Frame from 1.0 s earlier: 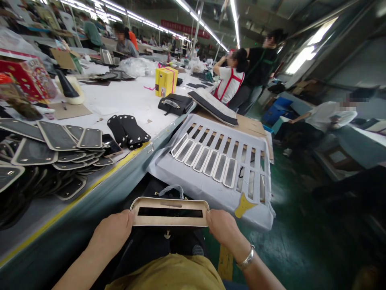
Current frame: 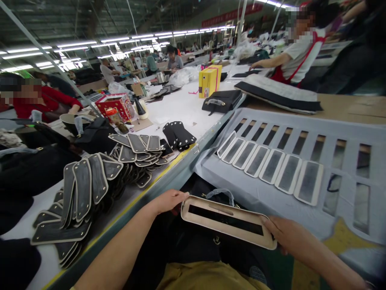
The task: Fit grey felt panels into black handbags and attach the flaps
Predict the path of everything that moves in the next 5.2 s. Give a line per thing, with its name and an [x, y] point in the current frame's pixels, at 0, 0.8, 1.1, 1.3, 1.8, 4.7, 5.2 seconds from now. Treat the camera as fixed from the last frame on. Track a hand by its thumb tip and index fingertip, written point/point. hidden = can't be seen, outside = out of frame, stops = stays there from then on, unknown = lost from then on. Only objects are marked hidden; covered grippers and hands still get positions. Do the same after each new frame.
black handbag with beige rim: [224, 230] [223, 232] [222, 232] [223, 231] [215, 229] [224, 224] [224, 224]
white-edged grey felt panel with black lining: [309, 181] [309, 181] [309, 181] [309, 181] [309, 181] [322, 173] [337, 178]
left hand: [188, 197]/[186, 207] [184, 217]/[180, 227] [186, 220]/[180, 228] [188, 213]/[185, 201] [191, 202]/[191, 208] unknown
right hand: [262, 219]/[269, 234] [270, 237]/[268, 244] [268, 238]/[269, 245] [269, 232]/[266, 240] [268, 236]/[267, 238] [305, 191]/[309, 192] [322, 190]/[318, 192]

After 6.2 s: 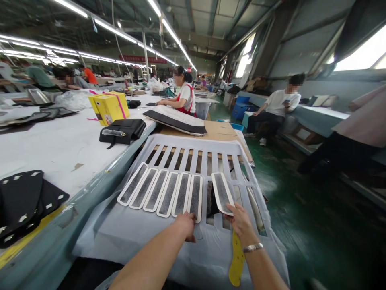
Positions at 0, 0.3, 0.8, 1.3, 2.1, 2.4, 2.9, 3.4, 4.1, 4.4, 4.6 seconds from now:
white-edged grey felt panel with black lining: [222, 193] [225, 177] [204, 203] hidden hidden hidden hidden hidden hidden hidden hidden
left hand: [197, 244]/[197, 224] [200, 242]/[199, 221] [172, 192]/[184, 188] unknown
right hand: [226, 203]/[225, 203] [230, 182]/[229, 181] [231, 237]/[220, 214] unknown

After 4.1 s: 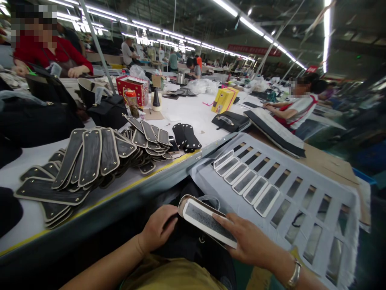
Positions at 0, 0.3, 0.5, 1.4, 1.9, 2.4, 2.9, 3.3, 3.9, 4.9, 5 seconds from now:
black handbag with beige rim: [200, 237] [200, 234] [203, 232] [205, 233] [210, 235] [212, 237] [219, 240] [221, 241] [214, 234] [213, 228] [211, 227]
white-edged grey felt panel with black lining: [211, 224] [212, 224] [212, 218] [208, 217] [213, 216] [212, 217] [218, 222] [216, 221] stops
left hand: [173, 218]/[178, 209] [175, 201]/[177, 199] [182, 201]/[185, 196] [181, 208]/[188, 194] [191, 226]/[194, 220] [193, 223]/[192, 224] [207, 252]/[220, 233] [214, 256]/[219, 238] [224, 209]/[217, 211] [234, 264]/[245, 242] [235, 265]/[245, 243]
right hand: [232, 246]/[214, 215] [233, 246]/[212, 216] [232, 239]/[212, 212] [230, 237]/[211, 210] [224, 236]/[212, 208] [223, 238]/[213, 210] [238, 243]/[228, 206] [252, 238]/[248, 234] [253, 235]/[245, 229] [260, 241]/[251, 232] [255, 239]/[250, 232]

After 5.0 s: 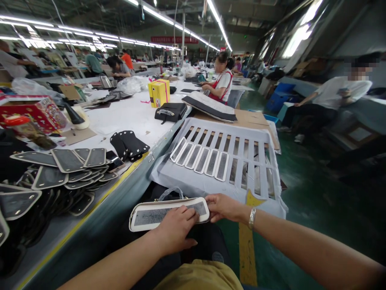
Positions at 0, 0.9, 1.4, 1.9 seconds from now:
left hand: [195, 246]/[199, 219] [194, 244]/[202, 215] [195, 230]/[201, 217] [195, 237]/[201, 216]

